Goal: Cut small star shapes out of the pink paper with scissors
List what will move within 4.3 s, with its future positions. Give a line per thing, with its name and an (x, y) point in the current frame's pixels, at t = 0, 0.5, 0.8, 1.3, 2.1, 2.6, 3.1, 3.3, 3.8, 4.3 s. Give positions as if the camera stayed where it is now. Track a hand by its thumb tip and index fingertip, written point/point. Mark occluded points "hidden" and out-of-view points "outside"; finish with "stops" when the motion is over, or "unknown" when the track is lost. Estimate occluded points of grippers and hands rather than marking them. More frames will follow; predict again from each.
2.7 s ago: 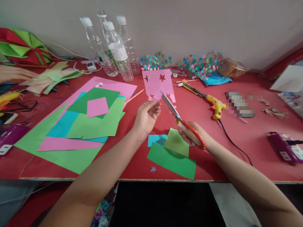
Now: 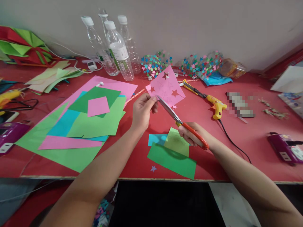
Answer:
pink paper with star cutouts: (166, 88) (167, 89) (167, 89) (166, 89) (160, 88) (160, 88) (160, 87) (163, 87) (165, 91) (166, 96)
left hand: (157, 97)/(155, 103) (157, 98)/(155, 105) (156, 99)/(155, 104) (156, 100)/(154, 105) (160, 101)/(161, 107) (160, 101)/(160, 106) (159, 101)/(159, 107) (157, 100)/(155, 105) (158, 98)/(155, 103) (154, 98)/(153, 101)

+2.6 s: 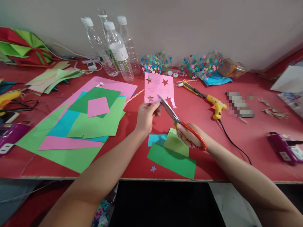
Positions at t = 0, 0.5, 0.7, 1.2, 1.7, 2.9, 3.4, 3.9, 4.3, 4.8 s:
pink paper with star cutouts: (159, 88) (160, 87) (162, 87) (164, 91) (166, 96) (166, 96) (168, 98) stops
left hand: (159, 101)/(160, 106) (158, 101)/(158, 107) (157, 100)/(155, 105) (158, 98)/(154, 103) stops

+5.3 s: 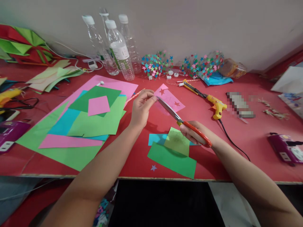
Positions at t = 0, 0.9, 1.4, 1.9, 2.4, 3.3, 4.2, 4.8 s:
pink paper with star cutouts: (168, 100) (169, 101) (169, 100) (168, 96) (167, 93) (167, 94) (167, 101) (163, 101)
right hand: (177, 126)/(187, 135) (176, 125)/(186, 135) (177, 126)/(186, 135) (177, 124)/(181, 137) (177, 126)/(182, 137) (175, 125)/(184, 136) (176, 124)/(182, 136) (174, 126)/(180, 137)

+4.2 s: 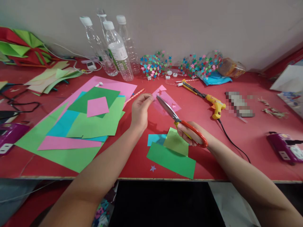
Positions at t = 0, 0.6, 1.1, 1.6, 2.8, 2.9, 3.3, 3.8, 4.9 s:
pink paper with star cutouts: (165, 101) (161, 102) (160, 104) (159, 104) (156, 100) (156, 100) (156, 100) stops

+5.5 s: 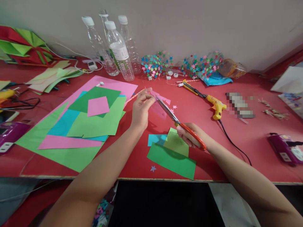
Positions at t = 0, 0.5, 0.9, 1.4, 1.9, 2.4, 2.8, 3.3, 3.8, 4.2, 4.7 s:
pink paper with star cutouts: (160, 103) (164, 104) (167, 103) (167, 103) (169, 103) (171, 110) (185, 105) (186, 104) (181, 107) (177, 112) (178, 114)
red and yellow handled scissors: (179, 124) (179, 123) (178, 124) (178, 124) (179, 124) (192, 106) (207, 101) (208, 102) (204, 104) (199, 107) (199, 106)
left hand: (154, 99)/(155, 101) (155, 100)/(156, 102) (157, 101)/(157, 104) (157, 100)/(157, 103) (158, 101)/(157, 104) (163, 105)/(162, 107) (161, 104)/(160, 109) (169, 110)/(168, 111) (174, 119)/(178, 107) (176, 114)/(174, 118) (178, 121)/(176, 126)
right hand: (173, 127)/(182, 138) (175, 126)/(180, 138) (174, 126)/(180, 138) (173, 127)/(181, 138) (172, 127)/(181, 137) (181, 117)/(187, 121) (193, 109)/(199, 118) (195, 109)/(200, 114) (190, 111)/(195, 117) (188, 115)/(191, 119) (190, 117)/(194, 120)

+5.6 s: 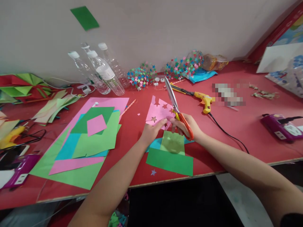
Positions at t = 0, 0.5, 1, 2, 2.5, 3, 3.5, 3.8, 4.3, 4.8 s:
pink paper with star cutouts: (160, 113) (136, 105) (139, 105) (137, 105) (137, 104) (137, 104) (138, 105) (139, 106) (142, 108) (142, 107)
red and yellow handled scissors: (177, 111) (172, 117) (170, 121) (170, 123) (170, 123) (169, 123) (170, 123) (170, 122) (166, 123) (166, 123)
left hand: (166, 119)/(166, 119) (144, 105)/(143, 108) (147, 106)/(147, 109) (148, 108)/(148, 112) (147, 108)/(147, 113) (147, 108)/(146, 114) (141, 107)/(141, 111) (144, 107)/(145, 112) (148, 109)/(154, 120) (150, 109)/(154, 120)
right hand: (170, 121)/(175, 126) (166, 126)/(178, 126) (164, 132)/(177, 131) (163, 129)/(174, 135) (163, 130)/(175, 134) (163, 129)/(176, 134) (164, 129)/(176, 134) (165, 126)/(173, 135) (164, 127)/(169, 139) (163, 128)/(169, 139)

